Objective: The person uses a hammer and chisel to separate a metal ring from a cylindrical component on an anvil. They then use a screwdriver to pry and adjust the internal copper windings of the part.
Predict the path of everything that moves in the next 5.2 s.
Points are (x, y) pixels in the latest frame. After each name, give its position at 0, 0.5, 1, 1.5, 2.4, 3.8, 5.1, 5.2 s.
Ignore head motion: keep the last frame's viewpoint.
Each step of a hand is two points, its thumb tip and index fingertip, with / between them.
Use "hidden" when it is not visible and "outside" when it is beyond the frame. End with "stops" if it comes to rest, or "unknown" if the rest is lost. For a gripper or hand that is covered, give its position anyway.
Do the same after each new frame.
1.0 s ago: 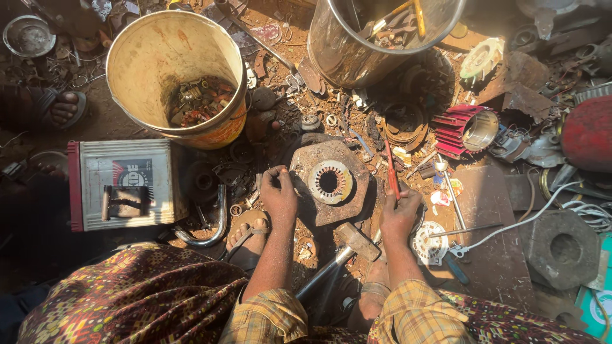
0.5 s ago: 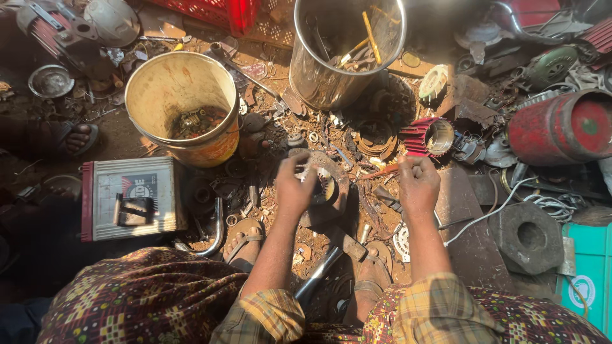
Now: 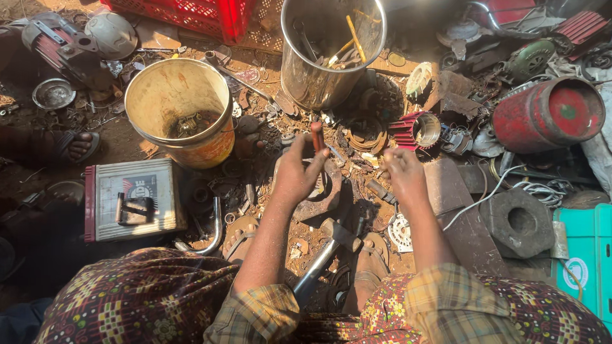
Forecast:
red-handled screwdriver: (318, 148) (306, 137) (317, 138) (325, 141) (326, 145) (329, 159) (336, 174) (347, 181)
steel-handled hammer: (327, 251) (324, 253) (327, 258) (333, 258) (376, 204) (364, 163) (401, 160) (400, 160)
left hand: (327, 150)/(317, 138) (310, 138)/(304, 124) (320, 146)/(316, 131) (327, 152)/(324, 136) (325, 155)/(324, 138) (329, 168)/(331, 155) (344, 167)/(336, 173) (355, 173)/(345, 181)
right hand: (384, 161)/(383, 161) (321, 254)/(322, 239) (321, 257)/(327, 244) (328, 253)/(334, 243) (371, 199)/(374, 195) (352, 168)/(353, 173) (397, 153)/(389, 154) (397, 152)/(389, 153)

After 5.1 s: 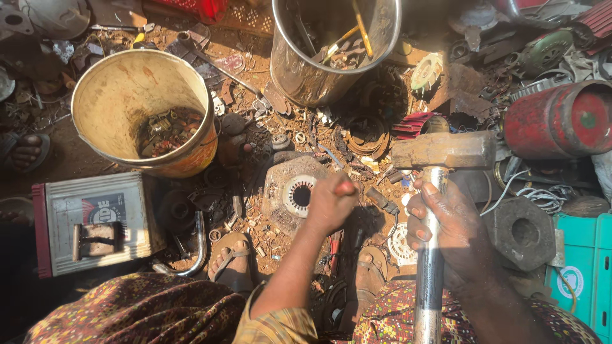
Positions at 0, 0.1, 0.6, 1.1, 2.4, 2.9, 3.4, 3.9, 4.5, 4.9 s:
red-handled screwdriver: (342, 189) (355, 198) (290, 160) (285, 154) (293, 153) (302, 154) (333, 185) (332, 190) (330, 194) (327, 185)
steel-handled hammer: (435, 196) (434, 196) (445, 204) (423, 191) (395, 203) (396, 205) (399, 200) (373, 217) (396, 207) (439, 184)
left hand: (352, 181)/(341, 187) (365, 188)/(352, 197) (294, 133)/(298, 138) (290, 133)/(292, 142) (309, 147)/(312, 153) (316, 149)/(313, 162) (354, 196)/(357, 186) (337, 210)/(336, 200) (344, 205)/(336, 202) (342, 174)/(342, 182)
right hand: (431, 188)/(419, 185) (431, 187)/(419, 184) (447, 187)/(429, 188) (422, 183)/(406, 183) (391, 201)/(382, 206) (394, 207)/(380, 207) (389, 209)/(384, 204) (370, 250)/(371, 221) (383, 237)/(381, 222) (428, 198)/(420, 183)

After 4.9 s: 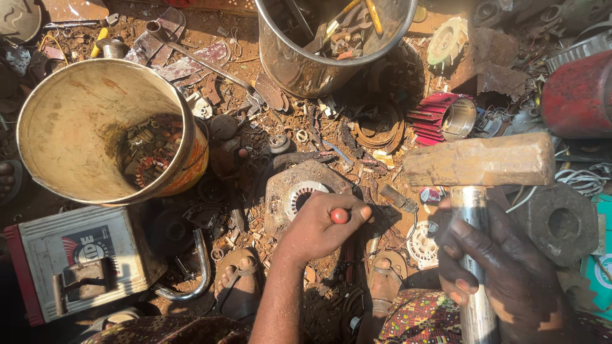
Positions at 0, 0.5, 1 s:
red-handled screwdriver: (337, 216) (270, 183) (274, 178)
steel-handled hammer: (471, 208) (461, 211) (449, 211)
left hand: (354, 204)/(354, 210) (273, 154)/(264, 139) (296, 154)/(302, 160)
right hand: (460, 227)/(447, 205) (456, 221)/(434, 211) (450, 223)/(437, 237)

